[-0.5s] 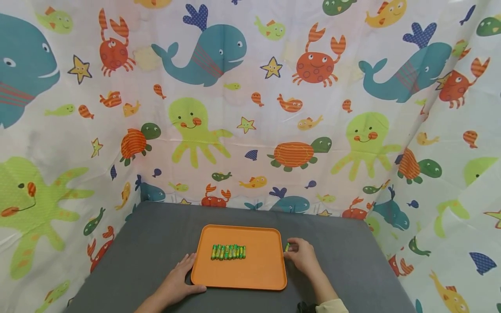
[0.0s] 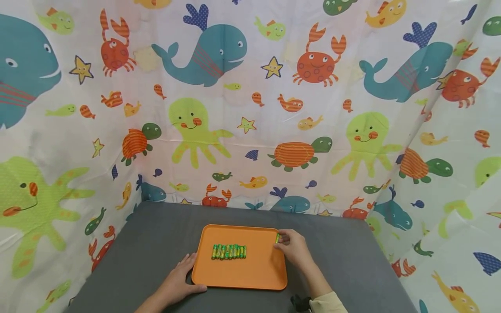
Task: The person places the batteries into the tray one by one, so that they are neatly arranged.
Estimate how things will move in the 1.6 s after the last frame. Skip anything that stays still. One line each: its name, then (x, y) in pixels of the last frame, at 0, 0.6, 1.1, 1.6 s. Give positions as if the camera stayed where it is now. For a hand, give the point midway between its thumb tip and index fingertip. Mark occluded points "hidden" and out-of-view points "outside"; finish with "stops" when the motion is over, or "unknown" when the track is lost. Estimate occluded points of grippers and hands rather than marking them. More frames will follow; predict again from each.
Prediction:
green and yellow battery: (278, 238) (258, 239) (249, 250) (249, 251)
right hand: (277, 238) (257, 238) (249, 248) (248, 250)

